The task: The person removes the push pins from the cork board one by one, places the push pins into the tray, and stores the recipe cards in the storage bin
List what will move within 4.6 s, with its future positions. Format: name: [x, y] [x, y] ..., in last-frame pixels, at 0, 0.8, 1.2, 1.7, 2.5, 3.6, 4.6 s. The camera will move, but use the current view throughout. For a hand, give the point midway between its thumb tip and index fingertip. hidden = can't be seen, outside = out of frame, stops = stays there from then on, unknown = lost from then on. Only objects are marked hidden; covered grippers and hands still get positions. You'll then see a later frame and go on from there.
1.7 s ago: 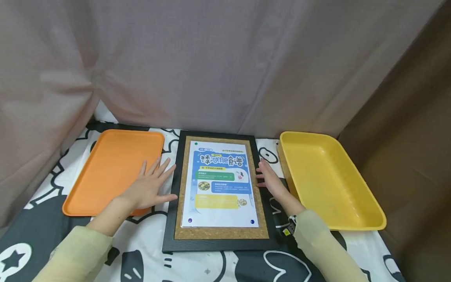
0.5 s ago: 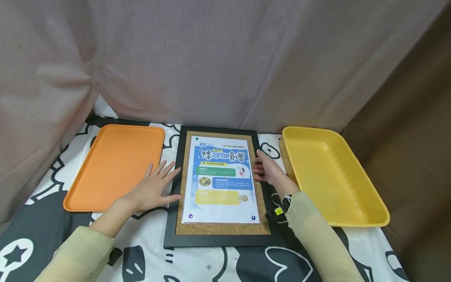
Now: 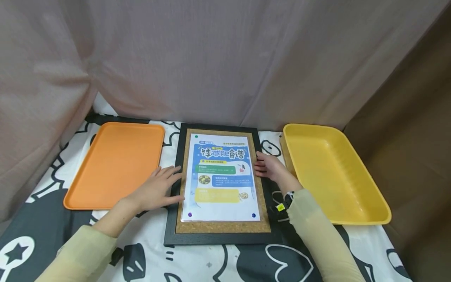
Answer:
purple push pin: [190, 215] [190, 215] [189, 211] [189, 211] [189, 212] [169, 171] [143, 146]
left hand: [193, 185] [200, 209] [199, 213] [199, 213] [197, 213] [176, 170] [151, 145]

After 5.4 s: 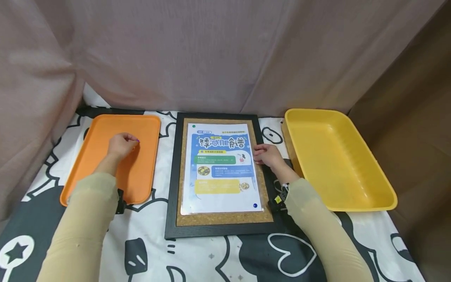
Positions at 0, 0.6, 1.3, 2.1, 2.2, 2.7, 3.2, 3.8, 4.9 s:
left hand: [146, 142] [147, 142] [153, 133] [228, 168] [237, 175] [257, 199] [263, 205] [262, 205] [262, 201]

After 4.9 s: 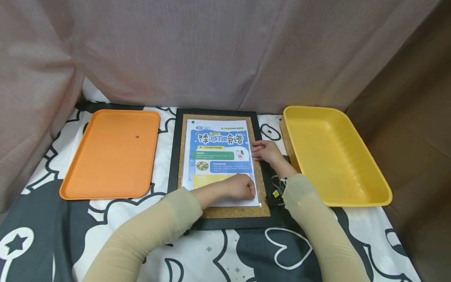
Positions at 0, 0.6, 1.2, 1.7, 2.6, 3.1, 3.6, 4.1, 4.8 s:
blue push pin: [252, 196] [234, 172] [206, 155] [177, 148] [143, 145] [139, 147] stops
left hand: [260, 196] [242, 173] [214, 155] [185, 146] [150, 143] [145, 145] [144, 147] [144, 146] [168, 126]

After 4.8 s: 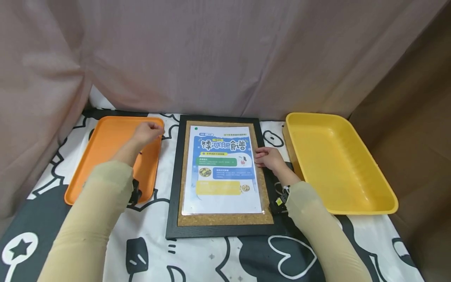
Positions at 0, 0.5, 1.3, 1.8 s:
left hand: [171, 131] [193, 127] [202, 128] [203, 128]

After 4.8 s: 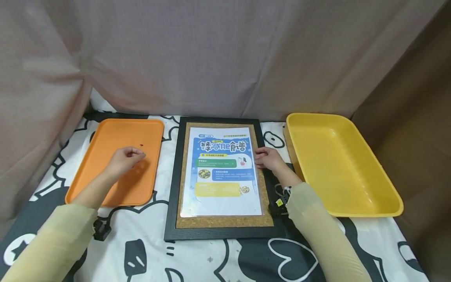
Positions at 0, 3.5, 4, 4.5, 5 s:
green push pin: [144, 155] [138, 158] [135, 155] [137, 166] [139, 168]
colorful printed recipe card: [221, 169] [340, 165] stops
left hand: [153, 154] [146, 158] [144, 155] [144, 165] [147, 168]
right hand: [263, 155] [381, 153] [339, 146] [309, 142] [308, 142]

